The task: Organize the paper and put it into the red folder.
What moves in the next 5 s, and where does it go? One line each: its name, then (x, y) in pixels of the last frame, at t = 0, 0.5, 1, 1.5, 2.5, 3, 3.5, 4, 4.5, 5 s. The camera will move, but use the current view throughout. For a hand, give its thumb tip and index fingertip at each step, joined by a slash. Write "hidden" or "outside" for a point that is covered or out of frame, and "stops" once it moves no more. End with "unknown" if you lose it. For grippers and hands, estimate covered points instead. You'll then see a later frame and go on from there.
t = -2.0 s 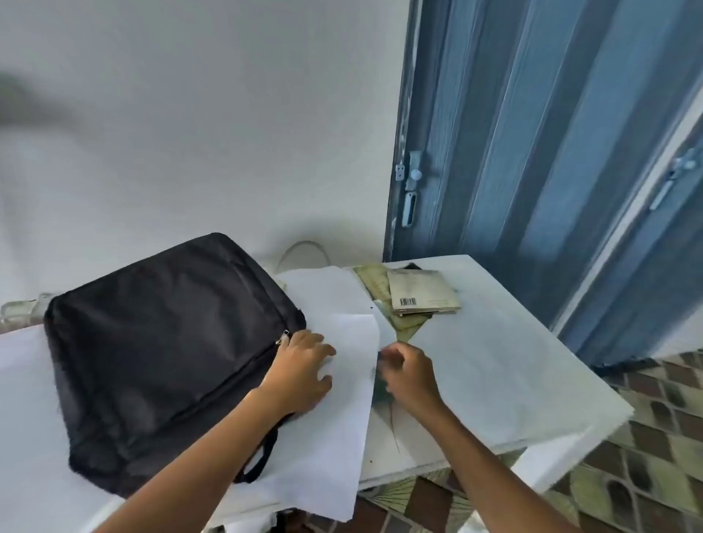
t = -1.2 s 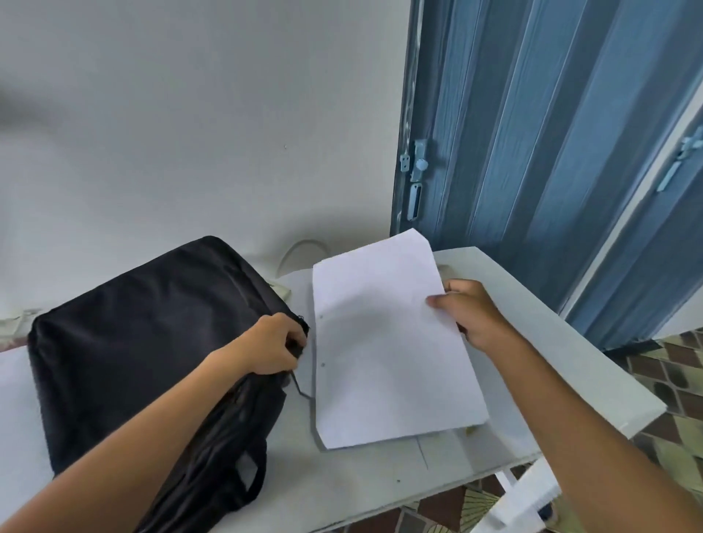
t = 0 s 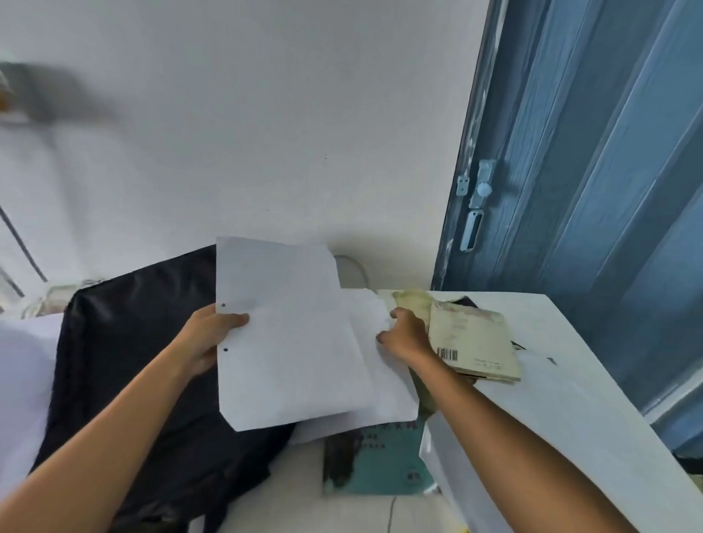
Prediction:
white paper sheets: (288, 335) (297, 339) (332, 336) (347, 348) (480, 342) (496, 384) (493, 388) (494, 387) (479, 400) (463, 426)
white paper sheet: (376, 363) (386, 321) (462, 283) (450, 281) hidden hidden hidden hidden hidden hidden
white paper sheet: (522, 445) (522, 445) (522, 445) (522, 445) (518, 497) (516, 529) (524, 531) outside (666, 375) (588, 389)
left hand: (248, 321)/(251, 311) (258, 322)/(263, 315) (296, 306)/(300, 306) (317, 314)/(321, 310) (450, 311)/(455, 302) (471, 352)/(471, 342) (466, 356)/(467, 345) (467, 351)/(469, 343) (468, 359)/(471, 353) (454, 367)/(458, 361)
right hand: (384, 334)/(392, 316) (425, 298)/(418, 298) (530, 291)/(521, 281) (510, 296)/(505, 282) (641, 430)/(644, 425) (621, 442)/(648, 452) (664, 441)/(650, 436) outside outside (551, 350)/(534, 349)

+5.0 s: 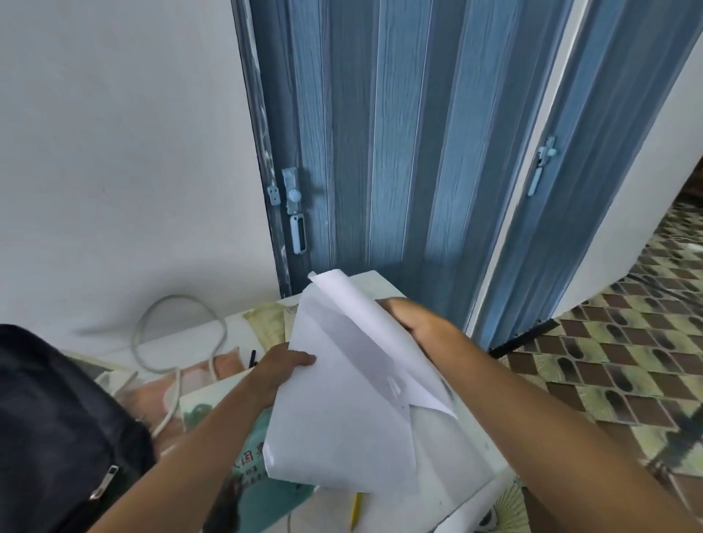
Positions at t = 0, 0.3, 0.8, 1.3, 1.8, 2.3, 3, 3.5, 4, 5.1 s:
white paper sheets: (335, 412) (323, 427) (329, 403) (341, 377) (341, 297) (323, 266) (193, 351) outside outside outside
white paper sheet: (390, 341) (345, 338) (373, 414) hidden hidden hidden hidden hidden hidden hidden
left hand: (314, 363)/(317, 356) (322, 364)/(322, 357) (279, 333)/(311, 348) (319, 348)/(310, 338) (305, 294)/(298, 294) (301, 283)/(288, 286) (130, 362)/(102, 341) outside unknown
right hand: (368, 319)/(362, 322) (334, 312)/(322, 299) (414, 324)/(407, 324) (372, 306)/(399, 297) (379, 281)/(382, 273) (370, 263)/(368, 260) (239, 315)/(236, 321) outside outside outside

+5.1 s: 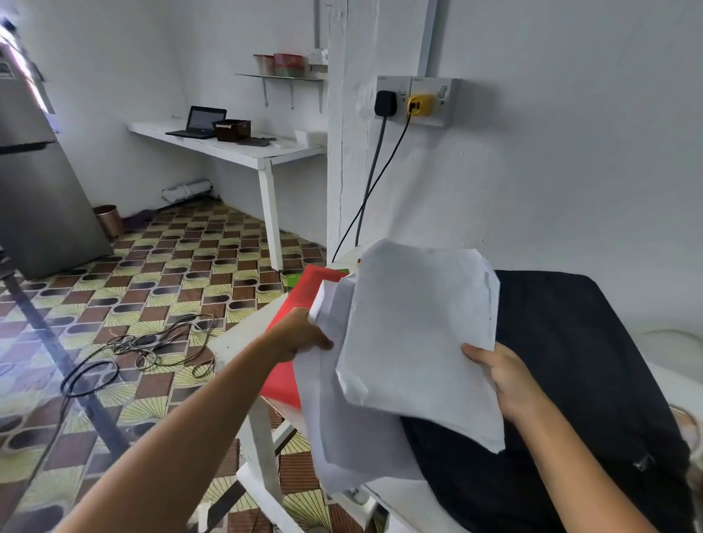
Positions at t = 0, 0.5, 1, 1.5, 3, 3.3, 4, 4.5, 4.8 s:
white paper sheets: (423, 335) (337, 380) (315, 352) (370, 331) (313, 384) (316, 335) (336, 260) stops
loose white papers: (341, 412) (271, 384) hidden hidden hidden hidden hidden hidden hidden
left hand: (331, 351)/(324, 330) (293, 327)/(292, 334) (271, 335)/(280, 318) (285, 281)/(310, 296) (277, 360)/(284, 347) (277, 331)/(284, 319) (299, 257)/(296, 251) (299, 208)/(269, 179) (306, 229)/(281, 203)
right hand: (460, 346)/(452, 338) (382, 372)/(372, 363) (346, 356)/(389, 314) (410, 336)/(411, 324) (354, 360)/(372, 344) (354, 330)/(380, 302) (366, 273)/(372, 263) (374, 229)/(401, 206) (382, 242)/(392, 231)

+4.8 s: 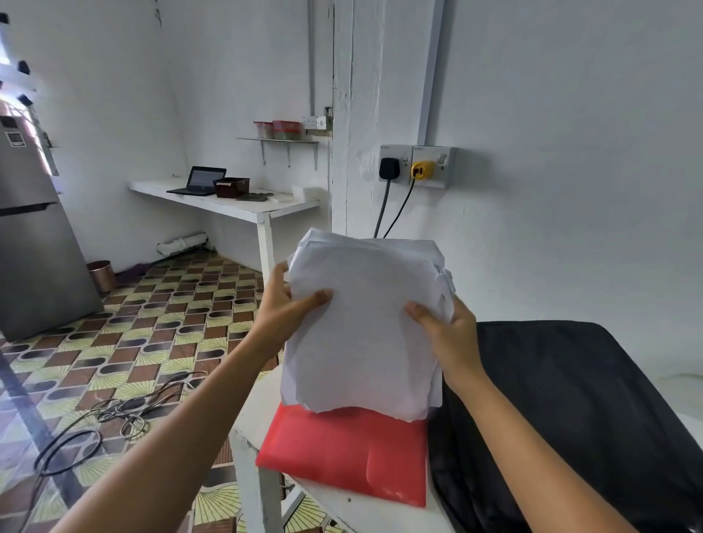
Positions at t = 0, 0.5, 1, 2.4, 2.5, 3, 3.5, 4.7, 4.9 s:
white paper sheets: (366, 324) (367, 320) (368, 328) (369, 318) (372, 321) (363, 325) (375, 324) (439, 397) (440, 399)
left hand: (334, 292)/(306, 266) (327, 344)/(323, 348) (325, 336)/(321, 332) (344, 364)/(341, 367) (345, 358)/(341, 361) (331, 336)/(325, 329) (343, 359)/(337, 351) (367, 417)/(370, 410) (367, 417)/(369, 410)
right hand: (409, 302)/(418, 291) (399, 348)/(400, 338) (409, 333)/(409, 324) (396, 367)/(395, 357) (399, 368)/(397, 359) (397, 364)/(393, 354) (401, 345)/(403, 334) (469, 416)/(465, 404) (468, 418)/(465, 407)

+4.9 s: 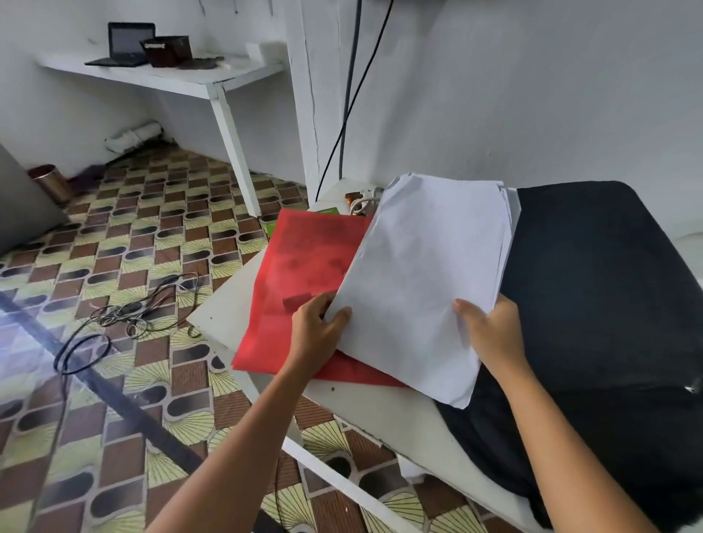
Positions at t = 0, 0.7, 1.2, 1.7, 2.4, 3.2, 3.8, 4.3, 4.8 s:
white paper sheets: (428, 284) (429, 284) (507, 244) (468, 248) (481, 268) (478, 227) (536, 282) (519, 234) (453, 240)
red plastic folder: (308, 288) (308, 288) (327, 303) (335, 295) (324, 288) (322, 282) (324, 284) (332, 280) (326, 280)
left hand: (347, 309)/(349, 302) (349, 308)/(349, 302) (358, 303)/(369, 306) (428, 328)/(421, 317) (368, 308)/(380, 313) (424, 306)/(384, 255) (416, 309)/(370, 258) (423, 299)/(372, 250) (371, 306)/(402, 290)
right hand: (458, 300)/(456, 289) (459, 309)/(455, 292) (533, 260)/(536, 244) (496, 261)/(493, 250) (509, 257)/(504, 249) (511, 224)/(500, 215) (549, 238)/(523, 224) (529, 186)/(517, 179) (478, 209)/(478, 198)

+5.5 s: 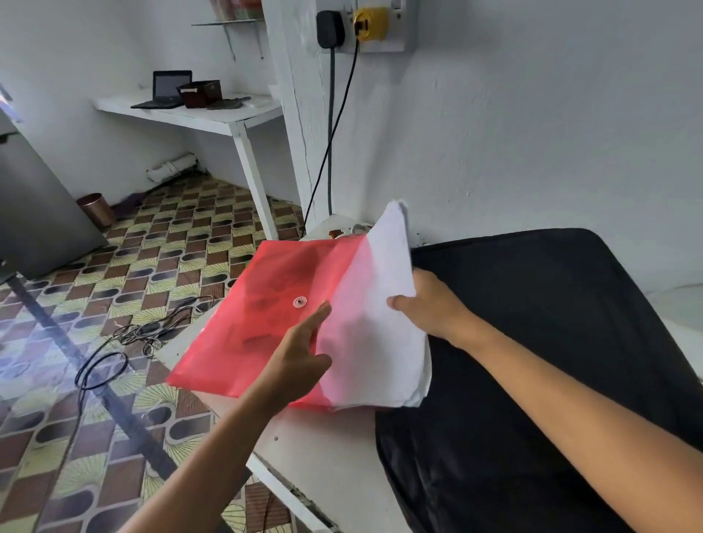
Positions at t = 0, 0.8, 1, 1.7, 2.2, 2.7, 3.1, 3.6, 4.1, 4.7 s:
white paper sheets: (371, 324) (341, 325) (345, 322) (338, 319) (334, 316) (343, 298) (343, 299) (329, 330) hidden hidden
red plastic folder: (275, 319) (279, 323) (277, 323) (286, 323) (281, 326) (281, 328) (289, 330) (290, 335) (298, 347) (272, 314)
left hand: (317, 368)/(326, 309) (323, 359)/(328, 296) (322, 358)/(325, 296) (327, 360)/(335, 296) (319, 355)/(321, 292) (324, 325)/(324, 305) (343, 315)/(339, 277) (342, 316)/(339, 305) (282, 321)/(266, 289) (216, 282)/(212, 264)
right hand: (392, 301)/(386, 287) (357, 316)/(357, 288) (366, 297)/(362, 294) (354, 295)/(351, 292) (352, 290)/(348, 292) (357, 294)/(359, 257) (348, 292)/(350, 272) (339, 290)/(335, 289) (392, 274)/(380, 274) (382, 302)/(369, 298)

